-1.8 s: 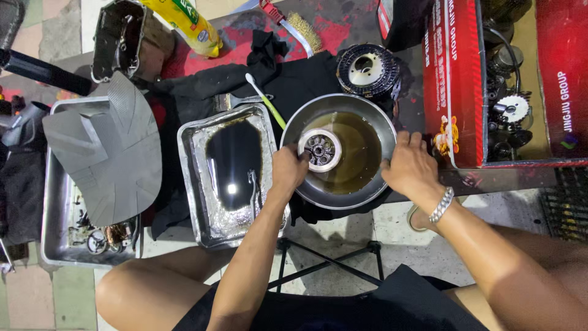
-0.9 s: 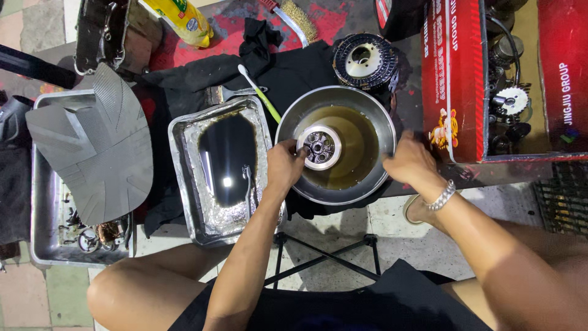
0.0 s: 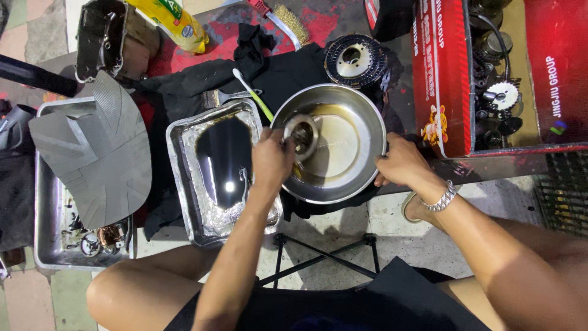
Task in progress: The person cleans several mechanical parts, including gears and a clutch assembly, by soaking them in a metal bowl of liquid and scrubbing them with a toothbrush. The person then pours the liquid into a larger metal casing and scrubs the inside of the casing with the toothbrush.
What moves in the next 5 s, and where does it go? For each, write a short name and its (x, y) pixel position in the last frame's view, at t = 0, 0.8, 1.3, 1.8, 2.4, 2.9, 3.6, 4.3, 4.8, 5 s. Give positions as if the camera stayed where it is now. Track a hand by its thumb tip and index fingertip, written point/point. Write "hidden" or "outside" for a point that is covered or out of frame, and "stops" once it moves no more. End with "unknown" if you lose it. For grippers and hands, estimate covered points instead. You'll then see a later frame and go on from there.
silver splined clutch hub: (300, 137) (294, 161) (319, 153) (347, 147) (338, 171) (329, 161) (331, 148) (330, 155) stops
left hand: (289, 138)/(285, 134) (291, 147)/(293, 141) (305, 151)/(306, 149) (301, 135)/(302, 129) (328, 166)/(335, 167) (318, 168)/(310, 156) (317, 166)/(319, 141) (311, 176)/(316, 163) (310, 181)/(308, 168) (309, 181)/(306, 168)
right hand: (378, 157)/(382, 148) (377, 153)/(381, 146) (379, 153)/(389, 143) (352, 154)/(358, 145) (343, 174)/(350, 170) (342, 167)/(339, 164) (347, 153)/(344, 145) (357, 155)/(344, 135) (354, 154)/(342, 134) (348, 152)/(342, 135)

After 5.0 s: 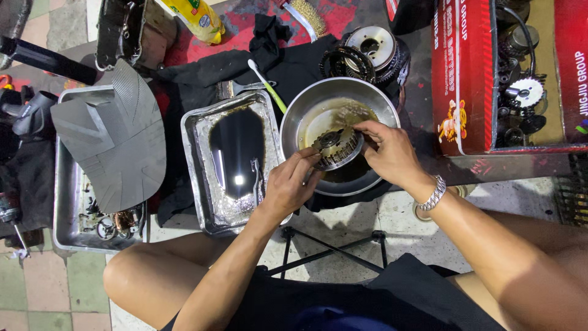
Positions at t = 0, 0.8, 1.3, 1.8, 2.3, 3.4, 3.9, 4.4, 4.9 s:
silver splined clutch hub: (338, 147) (323, 151) (333, 147) (370, 150) (352, 139) (355, 130) (346, 123) (329, 112) (335, 95)
dark clutch plate rings: (347, 66) (347, 66) (347, 66) (347, 66) (347, 66) (348, 55) (335, 123) (327, 114) (335, 94)
left hand: (319, 172)/(317, 158) (305, 167)/(301, 146) (314, 149)/(313, 145) (332, 168)/(325, 166) (330, 128)/(329, 119) (337, 53)/(342, 44) (319, 117)/(313, 119) (312, 112)/(304, 107) (312, 93)/(311, 71)
right hand: (360, 143)/(354, 127) (351, 154)/(353, 147) (353, 142)/(357, 138) (376, 152)/(385, 143) (366, 151)/(366, 139) (371, 131)/(380, 130) (370, 125)/(373, 122) (364, 107)/(355, 105) (349, 113)/(356, 101)

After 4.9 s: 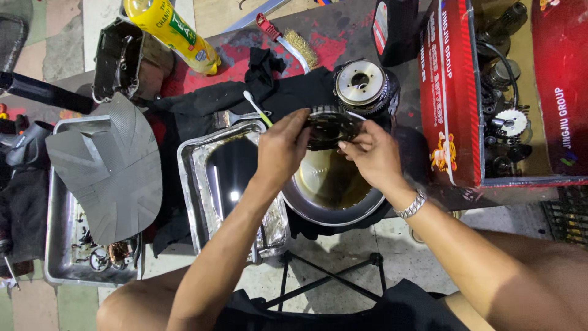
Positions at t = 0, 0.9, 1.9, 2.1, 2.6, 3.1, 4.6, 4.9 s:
silver splined clutch hub: (329, 131) (319, 142) (302, 92) stops
dark clutch plate rings: (329, 129) (319, 142) (301, 91) stops
small rectangular steel oil tray: (232, 195) (232, 195) (232, 195) (232, 195) (232, 195) (244, 190) (140, 320) (182, 327)
gray-white toothbrush: (255, 244) (255, 244) (255, 244) (255, 244) (255, 244) (195, 258) (153, 316) (203, 315)
left hand: (307, 128)/(306, 108) (300, 139)/(290, 133) (280, 129)/(281, 135) (291, 120)/(289, 121) (251, 132)/(244, 132) (226, 222)/(214, 220) outside outside
right hand: (342, 144)/(349, 133) (353, 162)/(356, 150) (338, 172)/(336, 166) (331, 180)/(331, 175) (319, 214)/(320, 212) (295, 226)/(293, 224) (191, 281)/(198, 280) (220, 296)/(224, 287)

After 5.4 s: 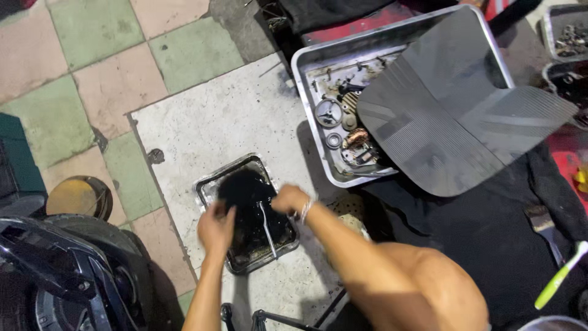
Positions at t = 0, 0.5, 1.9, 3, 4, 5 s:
gray metal engine casing: hidden outside outside (537, 286) (527, 270) (524, 256)
dark metal shaft with lever: hidden hidden (478, 218) (515, 305) outside (465, 303)
left hand: (234, 210)/(223, 206) (334, 108)/(336, 97) (494, 232)/(488, 205) outside/(493, 306) outside (462, 273)/(450, 283)
right hand: (276, 205)/(287, 207) (562, 125)/(556, 129) outside (508, 326)/(505, 306) outside (467, 316)/(465, 311)

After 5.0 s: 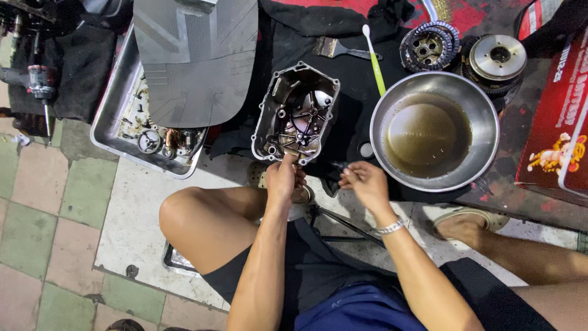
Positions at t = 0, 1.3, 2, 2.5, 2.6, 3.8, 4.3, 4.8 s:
gray metal engine casing: (296, 114) (301, 115) (303, 112) (305, 114) stops
dark metal shaft with lever: (338, 166) (324, 167) (326, 165) stops
left hand: (293, 157)/(298, 170) (299, 158)/(304, 169) (301, 157)/(305, 167) stops
right hand: (346, 172)/(345, 170) (333, 166)/(331, 162) (332, 159)/(330, 161) (332, 161)/(329, 169) (331, 159)/(328, 169) (336, 167)/(336, 168) stops

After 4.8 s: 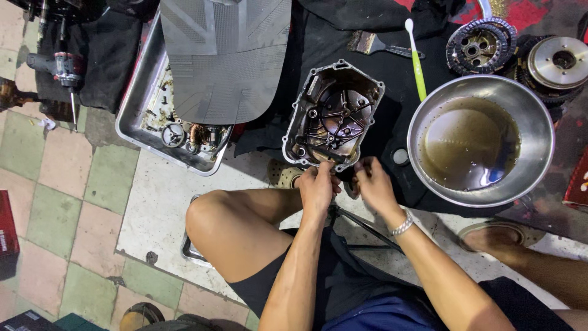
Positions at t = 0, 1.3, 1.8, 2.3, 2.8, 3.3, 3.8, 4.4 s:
gray metal engine casing: (334, 116) (332, 115) (329, 117) (337, 112) (350, 118) (363, 111) (353, 109) (367, 104)
left hand: (326, 160)/(331, 172) (324, 161)/(330, 172) (326, 161)/(332, 175) (341, 161)/(347, 178) (353, 161)/(366, 169) (369, 156)/(390, 160) (335, 160)/(337, 153) (370, 149)/(373, 136)
right hand: (358, 169)/(358, 171) (354, 163)/(354, 167) (360, 169)/(350, 164) (389, 144)/(386, 159) (390, 133)/(399, 145) (388, 147)/(404, 126) (364, 160)/(402, 120) (368, 160)/(403, 118)

